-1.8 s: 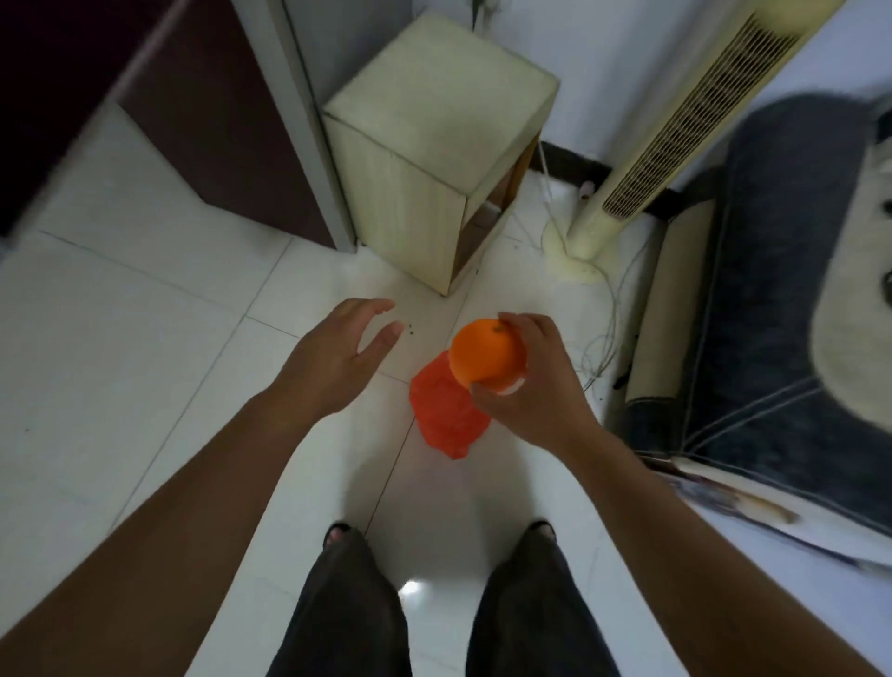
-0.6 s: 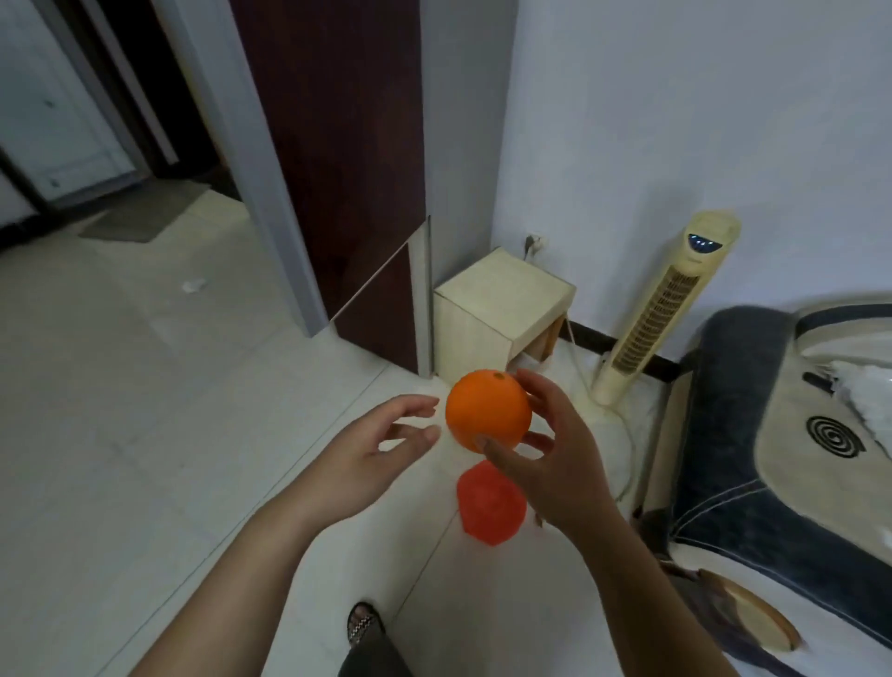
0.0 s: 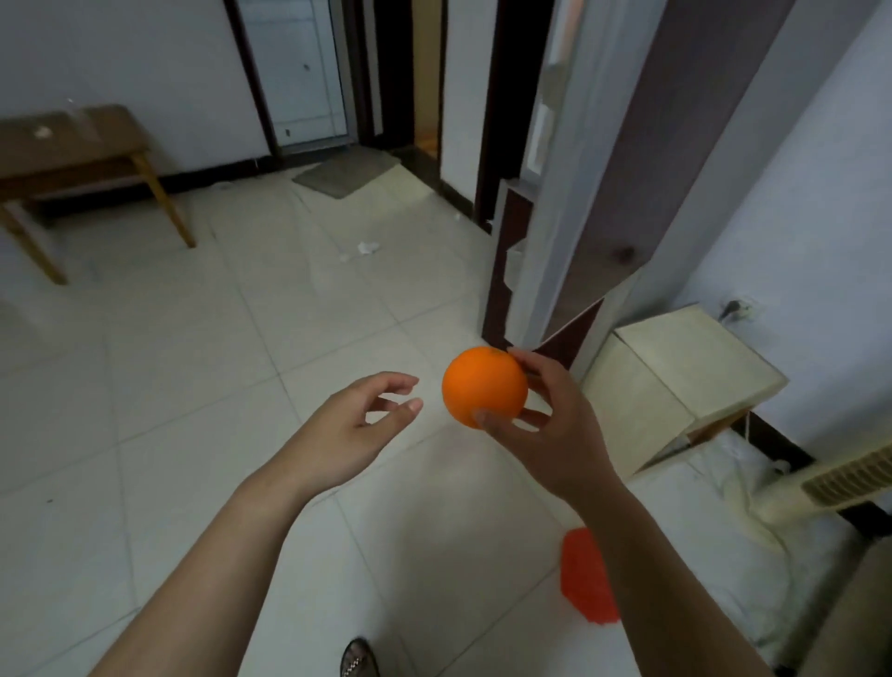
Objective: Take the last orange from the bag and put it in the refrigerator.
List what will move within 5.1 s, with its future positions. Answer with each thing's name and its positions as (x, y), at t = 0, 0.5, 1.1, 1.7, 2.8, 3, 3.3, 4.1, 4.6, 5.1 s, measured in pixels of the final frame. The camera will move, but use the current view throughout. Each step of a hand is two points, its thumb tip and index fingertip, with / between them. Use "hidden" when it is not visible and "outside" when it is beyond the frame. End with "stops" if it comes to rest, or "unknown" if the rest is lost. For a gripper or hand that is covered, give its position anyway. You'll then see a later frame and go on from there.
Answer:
orange: (485, 387) (408, 260) (425, 144) (507, 94) outside outside outside stops
left hand: (419, 399)/(424, 379) (352, 249)/(360, 239) (402, 139)/(405, 134) (490, 71)/(500, 66) outside outside outside outside outside outside
right hand: (478, 418)/(506, 349) (391, 271)/(424, 231) (414, 145)/(437, 125) (497, 93)/(521, 76) outside outside outside outside outside (652, 20)/(676, 5)

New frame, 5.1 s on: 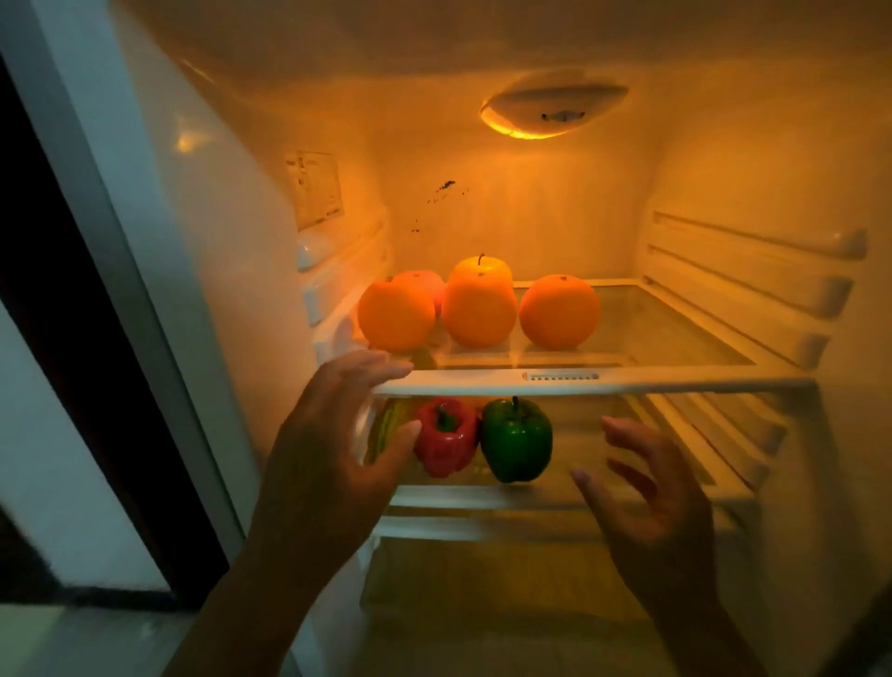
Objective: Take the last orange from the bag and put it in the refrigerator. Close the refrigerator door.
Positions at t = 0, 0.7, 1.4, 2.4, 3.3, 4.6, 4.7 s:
left hand: (425, 425)/(413, 360) (400, 486)/(393, 439) (399, 478)/(400, 430) (462, 601)/(440, 513) unknown
right hand: (572, 470)/(602, 416) (502, 477)/(542, 409) (502, 461)/(545, 401) (542, 632)/(560, 572) unknown

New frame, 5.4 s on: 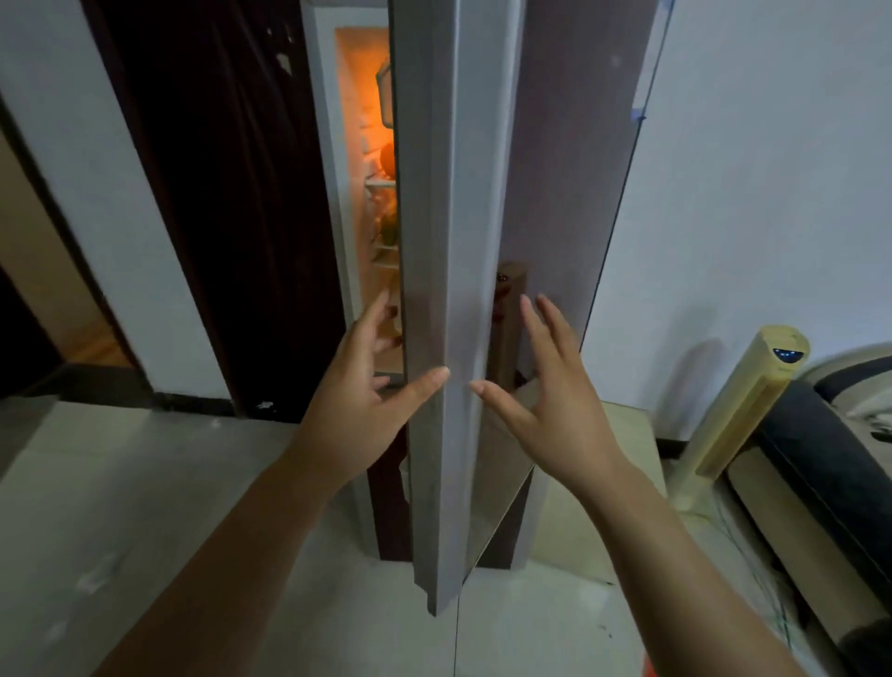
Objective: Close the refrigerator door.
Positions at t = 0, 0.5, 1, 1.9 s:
dark red refrigerator door: (509, 265) (481, 223) (484, 206) (486, 194)
left hand: (444, 368)/(399, 277) (327, 294)/(296, 231) (328, 253)/(294, 192) (391, 240)/(391, 184)
right hand: (471, 380)/(524, 287) (362, 306)/(411, 223) (378, 277)/(414, 213) (440, 249)/(454, 196)

